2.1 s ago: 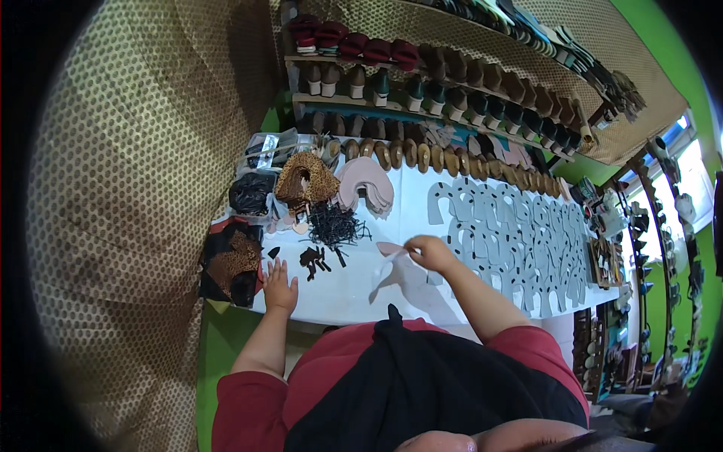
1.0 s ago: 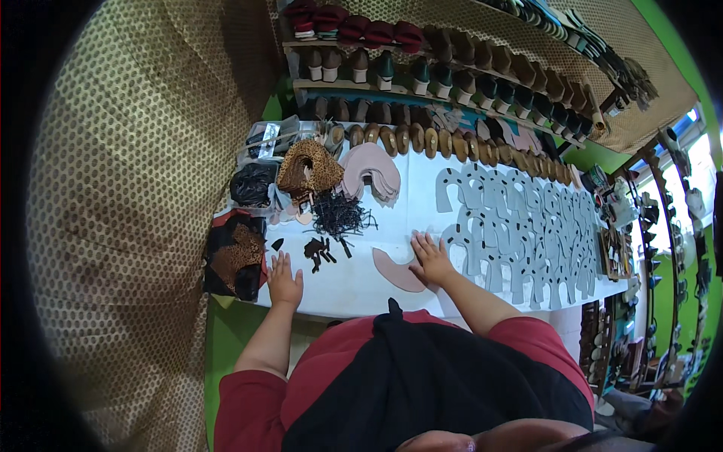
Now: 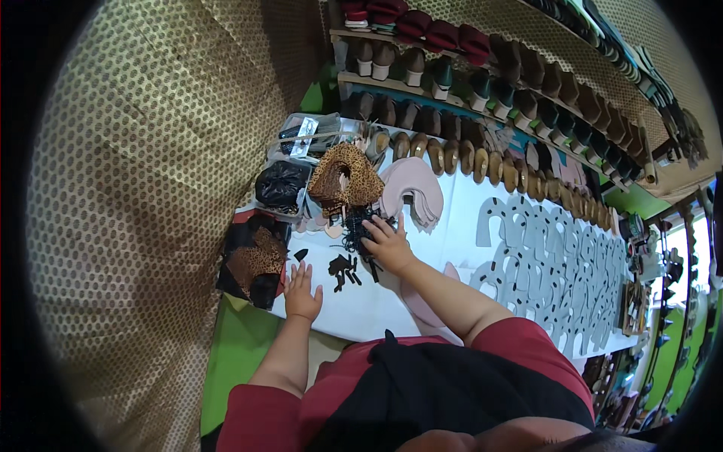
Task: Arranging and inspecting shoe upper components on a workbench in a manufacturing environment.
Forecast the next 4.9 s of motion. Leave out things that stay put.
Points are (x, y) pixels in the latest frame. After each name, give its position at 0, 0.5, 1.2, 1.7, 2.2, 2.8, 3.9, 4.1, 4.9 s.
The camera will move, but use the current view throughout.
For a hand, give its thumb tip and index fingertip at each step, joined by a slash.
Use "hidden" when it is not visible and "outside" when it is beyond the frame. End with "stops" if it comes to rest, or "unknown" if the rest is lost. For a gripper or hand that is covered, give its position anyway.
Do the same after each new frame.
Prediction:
thin black tape strip: hidden hidden (437, 252) (432, 242) (424, 236) (500, 239) (445, 287) stops
right hand: (373, 249)/(366, 238) (372, 220)/(374, 218) (445, 252)/(444, 250) (434, 250)/(429, 247) (431, 249)/(427, 238) (521, 233)/(522, 232) (407, 284)/(409, 283) stops

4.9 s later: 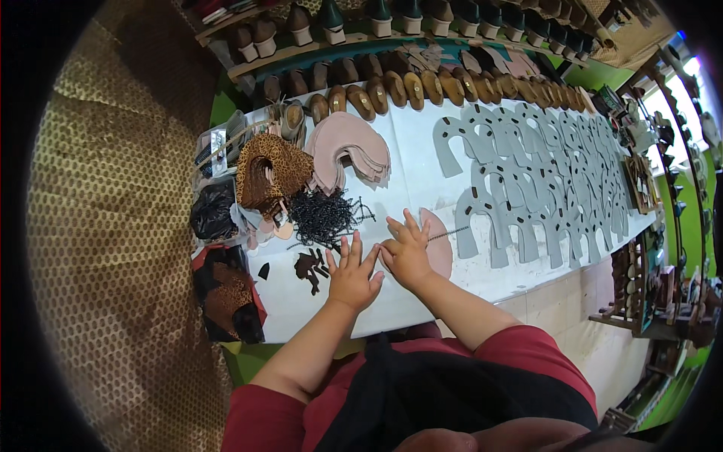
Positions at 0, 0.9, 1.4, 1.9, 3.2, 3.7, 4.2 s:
thin black tape strip: (429, 237) (425, 236) (429, 237) (427, 238) (418, 246) (417, 264) (415, 267)
right hand: (383, 250)/(387, 249) (400, 249)/(401, 247) (398, 247)/(402, 247) (395, 250)/(400, 247) (449, 251)/(453, 251) (444, 278)/(449, 281) (439, 286)/(442, 285)

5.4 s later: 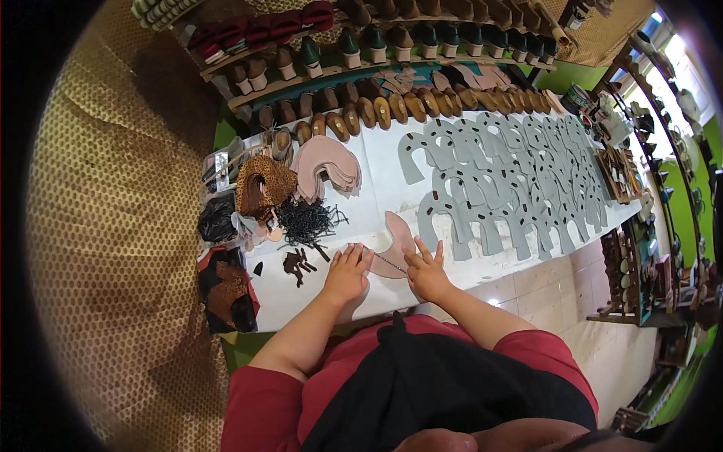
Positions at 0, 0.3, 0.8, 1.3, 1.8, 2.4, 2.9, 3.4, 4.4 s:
right hand: (412, 276)/(411, 270) (413, 267)/(410, 258) (410, 249)/(402, 239) (408, 249)/(402, 238) (396, 268)/(387, 260) (387, 261)/(388, 256) (389, 258)/(384, 247) (387, 261)/(379, 252) (345, 232)/(340, 209)

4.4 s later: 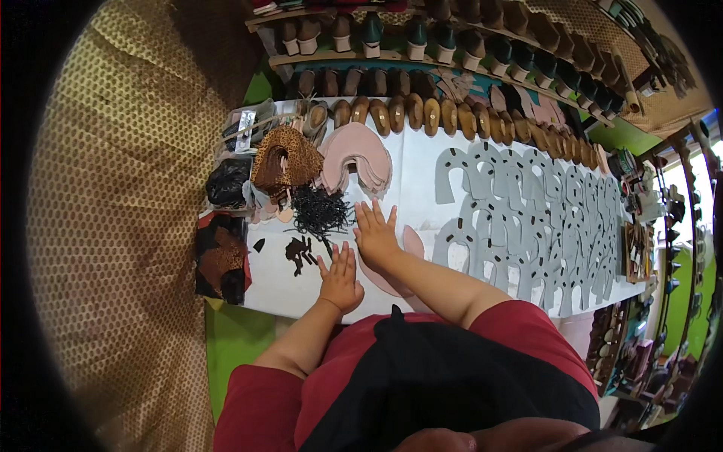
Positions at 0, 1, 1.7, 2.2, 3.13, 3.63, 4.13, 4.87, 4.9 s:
left hand: (356, 284)/(350, 250) (298, 280)/(284, 250) (299, 278)/(289, 247) unknown
right hand: (357, 232)/(359, 207) (344, 235)/(347, 204) (345, 222)/(356, 191) (364, 216)/(382, 191) (432, 256)/(436, 251) (421, 264)/(423, 260) (427, 261)/(425, 254) (421, 248)/(421, 241) (421, 247)/(421, 240)

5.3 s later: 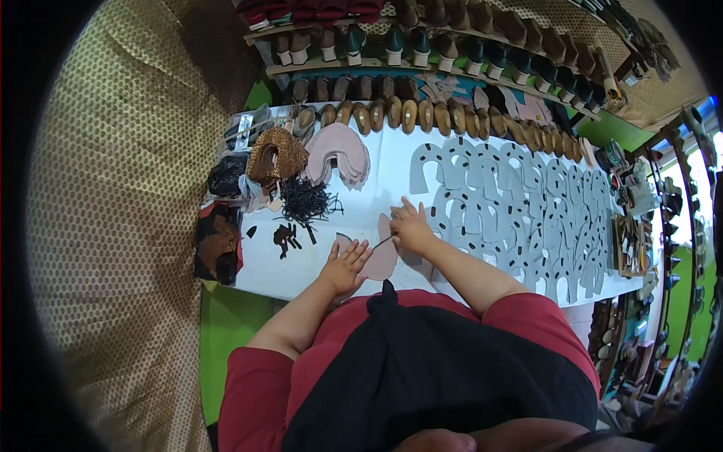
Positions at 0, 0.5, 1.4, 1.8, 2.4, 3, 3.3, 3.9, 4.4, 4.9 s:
right hand: (396, 239)/(394, 234) (382, 248)/(380, 247) (381, 254)/(378, 251) (378, 252)/(372, 244) (376, 249)/(368, 234) (377, 254)/(373, 244) (374, 251)/(376, 243) (390, 247)/(387, 242) (384, 248)/(383, 241) (381, 239)/(381, 235)

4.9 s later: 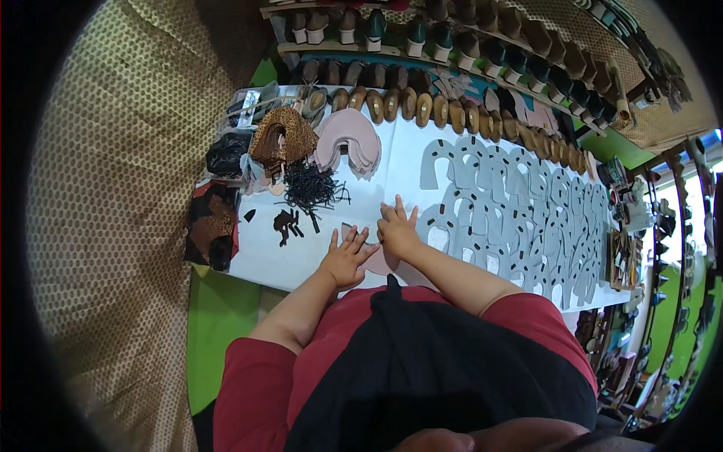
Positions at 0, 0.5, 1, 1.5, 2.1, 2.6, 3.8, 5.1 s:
thin black tape strip: (377, 243) (379, 243) (389, 236) (389, 235) (387, 233) (387, 230) (384, 226) (382, 238)
right hand: (382, 233)/(383, 229) (394, 254)/(387, 241) (409, 225)/(406, 217) (408, 223)/(408, 221) (401, 216)/(401, 213) (394, 213)/(393, 210) (387, 212)/(386, 208) (401, 204)/(402, 198)

